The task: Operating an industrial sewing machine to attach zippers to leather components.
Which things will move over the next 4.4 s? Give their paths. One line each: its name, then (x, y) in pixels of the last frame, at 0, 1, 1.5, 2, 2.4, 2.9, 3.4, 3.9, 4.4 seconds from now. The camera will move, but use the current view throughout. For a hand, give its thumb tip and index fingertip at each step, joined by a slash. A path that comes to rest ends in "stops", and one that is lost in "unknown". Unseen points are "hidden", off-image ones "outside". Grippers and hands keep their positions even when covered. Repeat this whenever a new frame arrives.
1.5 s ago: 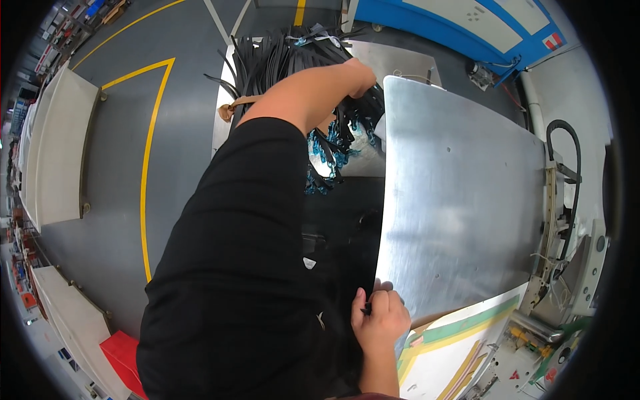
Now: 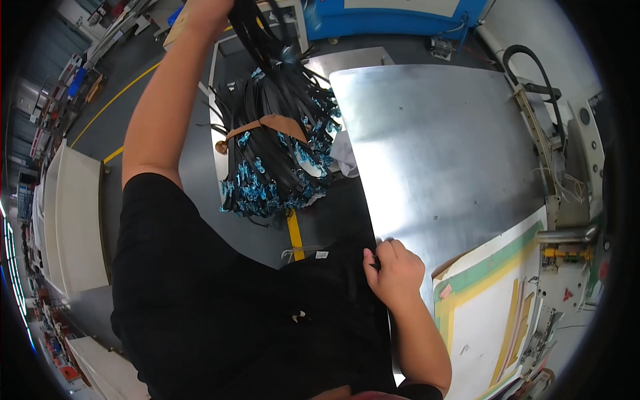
bunch of black straps with blue clasps: (262, 35) (562, 320) (492, 298) (473, 304) (481, 317) stops
black strap with blue clasp: hidden hidden (456, 244) (483, 243) (449, 310) (469, 315) (451, 322) hidden hidden
black strap with blue clasp: hidden hidden hidden (495, 310) (499, 327) (499, 327) (499, 327) (496, 327) (515, 300)
right hand: (371, 252)/(382, 255) (532, 327)/(546, 315) (478, 363)/(486, 357) (470, 379)/(483, 371) (454, 326)/(467, 328) (467, 363)/(473, 362) (446, 373)/(460, 371) (466, 385)/(470, 389) (502, 349)/(506, 347)

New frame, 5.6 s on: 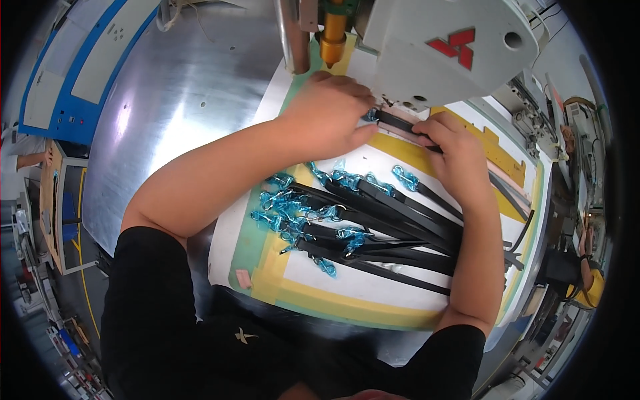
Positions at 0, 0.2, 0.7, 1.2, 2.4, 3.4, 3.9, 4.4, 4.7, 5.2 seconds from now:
black strap with blue clasp: (450, 152) (448, 152) (454, 153) (453, 153) (447, 144) (460, 154) (467, 157) (459, 159) stops
left hand: (368, 133)/(370, 105) (365, 127)/(374, 107) (355, 122)/(381, 114) (356, 124)/(380, 114) (356, 119)/(382, 112) (344, 123)/(373, 109) (370, 127)/(392, 115) (355, 144)/(365, 125) (368, 140)/(374, 114) (369, 138)/(373, 111)
right hand: (433, 147)/(420, 132) (434, 144)/(417, 130) (430, 139)/(405, 125) (425, 138)/(400, 125) (447, 140)/(468, 130) (533, 206)/(536, 207) (531, 213)/(532, 207) (420, 148)/(421, 135) (419, 153)/(415, 134) (418, 153)/(414, 136)

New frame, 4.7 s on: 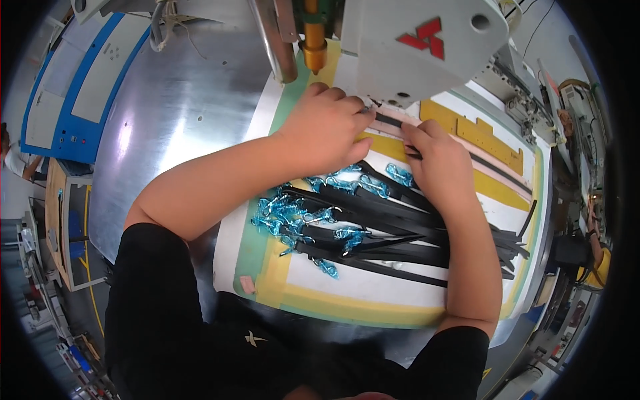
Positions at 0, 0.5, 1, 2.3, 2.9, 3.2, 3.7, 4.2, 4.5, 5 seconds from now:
black strap with blue clasp: (455, 150) (452, 149) (455, 148) (450, 148) (464, 157) (464, 155) (462, 146) (454, 141) (445, 134) (439, 134)
white sewing template with green and yellow tape: (385, 212) (385, 212) (385, 212) (385, 212) (385, 212) (385, 212) (402, 225) (411, 220) (406, 220) (413, 217)
left hand: (362, 142)/(367, 116) (363, 139)/(366, 113) (364, 141)/(365, 112) (362, 143)/(364, 115) (367, 144)/(372, 116) (369, 141)/(367, 120) (381, 142)/(374, 120) (390, 145)/(379, 122) (397, 147)/(391, 121) (410, 151)/(403, 121)
right hand: (413, 150)/(408, 132) (413, 151)/(407, 134) (412, 150)/(407, 135) (411, 149)/(408, 134) (411, 148)/(408, 132) (438, 153)/(430, 135) (427, 148)/(420, 127) (467, 163)/(458, 142) (459, 161)/(451, 142) (447, 158)/(439, 140)

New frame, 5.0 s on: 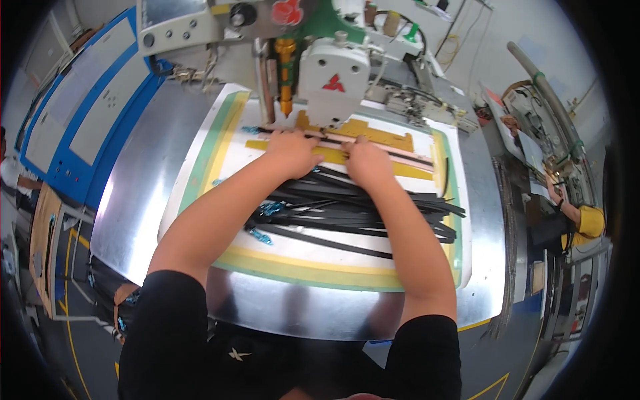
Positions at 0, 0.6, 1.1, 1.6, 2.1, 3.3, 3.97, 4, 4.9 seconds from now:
black strap with blue clasp: (342, 143) (339, 141) (332, 140) (329, 138) (320, 137) (322, 138) (311, 135) (310, 135) (325, 139)
left hand: (319, 158)/(315, 141) (325, 156)/(317, 142) (333, 164)/(321, 145) (339, 167)/(325, 146) (344, 166)/(334, 145) (375, 174)/(360, 149) (376, 174)/(366, 150) (376, 175)/(367, 151) (242, 141)/(239, 125)
right hand: (352, 159)/(345, 149) (385, 165)/(377, 156) (376, 161)/(371, 157) (382, 165)/(372, 154) (412, 169)/(404, 162) (401, 167)/(393, 159) (388, 170)/(382, 154) (387, 170)/(382, 154) (410, 172)/(406, 157)

